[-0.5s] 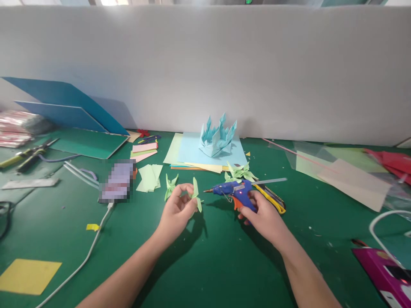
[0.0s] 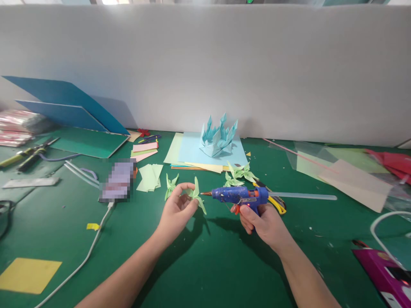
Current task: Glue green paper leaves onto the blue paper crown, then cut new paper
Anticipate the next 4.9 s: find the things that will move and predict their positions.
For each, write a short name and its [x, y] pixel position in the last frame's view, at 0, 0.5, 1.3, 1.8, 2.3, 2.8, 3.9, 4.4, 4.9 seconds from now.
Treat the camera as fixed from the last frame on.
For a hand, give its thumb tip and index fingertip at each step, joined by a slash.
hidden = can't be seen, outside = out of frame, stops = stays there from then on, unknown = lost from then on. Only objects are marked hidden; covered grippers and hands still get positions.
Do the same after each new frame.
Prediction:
blue hot glue gun: [241, 197] [237, 200] [242, 197] [241, 195] [238, 187] [233, 194] stops
green folded paper leaf piece: [197, 196] [198, 197] [199, 198] [199, 198] [195, 197] [196, 199] [208, 213] stops
left hand: [202, 200]/[194, 189] [202, 202]/[196, 190] [204, 204]/[198, 193] [203, 206]/[198, 196] [198, 201]/[192, 192] [200, 202]/[194, 194] [203, 216]/[208, 214] [203, 220]/[209, 214] [204, 221]/[210, 216]
right hand: [239, 205]/[233, 214] [234, 208]/[239, 222] [238, 204]/[246, 223] [237, 204]/[241, 218] [235, 197]/[241, 194] [235, 198]/[245, 206] [217, 217]/[213, 216] [213, 218]/[209, 212] [213, 219]/[209, 216]

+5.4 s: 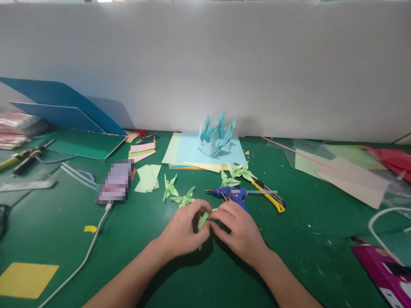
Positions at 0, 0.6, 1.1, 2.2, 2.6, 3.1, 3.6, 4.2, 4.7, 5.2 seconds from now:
green folded paper leaf piece: [204, 219] [206, 219] [211, 213] [209, 213] [209, 214] [208, 216] [207, 217] [213, 228] [210, 222] [212, 213]
left hand: [205, 225]/[210, 216] [205, 223]/[211, 215] [218, 231]/[211, 197] [202, 212]/[211, 212] [199, 213]/[212, 212] [197, 213]/[212, 213] [196, 215]/[212, 216] [206, 220]/[210, 221] [211, 215]/[211, 222] [205, 208]/[207, 213]
right hand: [211, 219]/[209, 223] [215, 215]/[213, 220] [220, 210]/[217, 216] [219, 214]/[216, 210] [220, 213]/[218, 213] [219, 211]/[218, 216] [219, 211]/[214, 217] [218, 214]/[211, 221] [214, 217]/[210, 211] [212, 220]/[214, 214]

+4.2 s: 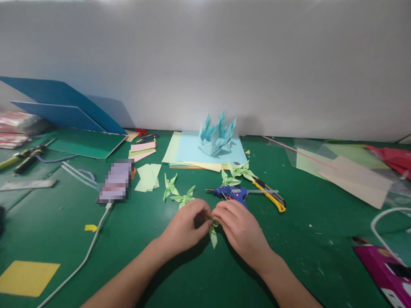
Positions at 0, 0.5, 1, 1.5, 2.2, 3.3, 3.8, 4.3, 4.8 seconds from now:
green folded paper leaf piece: [213, 228] [210, 221] [212, 213] [212, 212] [209, 212] [208, 212] [210, 210] [205, 199] [211, 175]
left hand: [206, 219]/[209, 221] [211, 215]/[211, 222] [205, 208]/[207, 213] [208, 211]/[209, 212] [204, 210]/[206, 213] [203, 211]/[206, 214] [203, 211]/[201, 217] [206, 212]/[210, 216] [189, 199]/[190, 186]
right hand: [218, 214]/[211, 220] [214, 216]/[210, 210] [212, 220]/[214, 214] [215, 215]/[214, 213] [215, 217]/[217, 213] [215, 217]/[216, 212] [214, 219]/[217, 212] [215, 216]/[210, 218] [244, 193]/[249, 177]

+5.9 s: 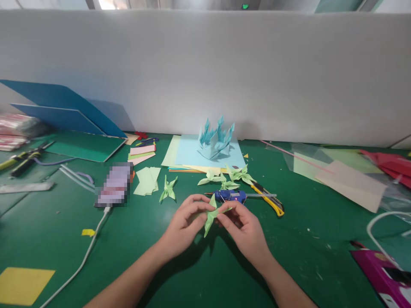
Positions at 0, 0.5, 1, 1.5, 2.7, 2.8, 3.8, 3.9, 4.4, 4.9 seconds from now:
blue hot glue gun: [231, 197] [231, 197] [231, 197] [231, 198] [235, 197] [234, 197] [234, 196] [234, 195] [237, 194] [235, 188]
green folded paper leaf piece: [213, 214] [211, 216] [211, 215] [194, 197] [191, 193] [192, 192] [193, 194] [193, 194] [194, 194] [190, 193]
left hand: [206, 212]/[214, 213] [207, 223]/[213, 219] [203, 222]/[211, 224] [199, 203]/[193, 202] [194, 197]/[189, 194] [195, 197]/[189, 191] [197, 197]/[192, 191] [197, 197]/[192, 191] [197, 198]/[192, 191] [194, 197]/[188, 189]
right hand: [218, 214]/[220, 216] [217, 216]/[218, 219] [214, 220]/[210, 221] [232, 208]/[242, 209] [232, 213]/[235, 223] [232, 208]/[228, 218] [231, 208]/[235, 222] [232, 207]/[236, 223] [235, 204]/[232, 214] [235, 198]/[239, 197]

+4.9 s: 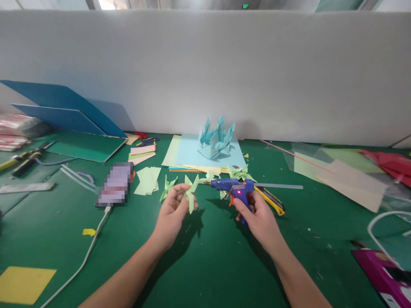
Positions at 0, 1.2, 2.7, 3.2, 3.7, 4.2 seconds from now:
blue hot glue gun: [235, 187] [227, 196] stops
green folded paper leaf piece: [191, 192] [206, 210] [208, 210] [213, 209] [224, 209] [233, 201]
left hand: [194, 196]/[188, 189] [210, 217]/[210, 208] [212, 214]/[210, 209] [210, 211]/[210, 205] [206, 212]/[204, 197] [217, 214]/[219, 213]
right hand: [235, 197]/[239, 197] [225, 213]/[214, 204] [220, 218]/[215, 214] [222, 211]/[217, 213] [225, 209]/[226, 215] [231, 208]/[227, 207]

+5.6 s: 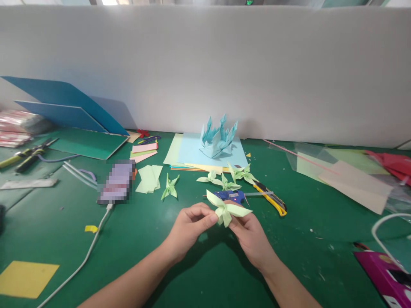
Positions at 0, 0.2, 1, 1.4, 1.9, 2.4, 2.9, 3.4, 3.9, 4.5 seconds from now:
green folded paper leaf piece: [225, 210] [225, 209] [225, 205] [217, 210] [211, 216] [211, 211] [211, 212] [213, 213] [205, 228] [211, 182]
left hand: [220, 215]/[217, 225] [221, 215]/[217, 225] [215, 208]/[212, 206] [209, 204]/[204, 199] [214, 221]/[219, 218] [214, 217]/[213, 211] [216, 217]/[213, 215] [219, 222]/[219, 215] [185, 190]/[183, 179] [169, 193]/[175, 184]
right hand: [223, 215]/[218, 217] [223, 212]/[215, 213] [224, 207]/[224, 210] [225, 213]/[230, 213] [222, 216]/[219, 223] [223, 215]/[219, 213] [227, 215]/[221, 223] [225, 217]/[223, 216] [219, 226]/[213, 238] [240, 205]/[227, 200]

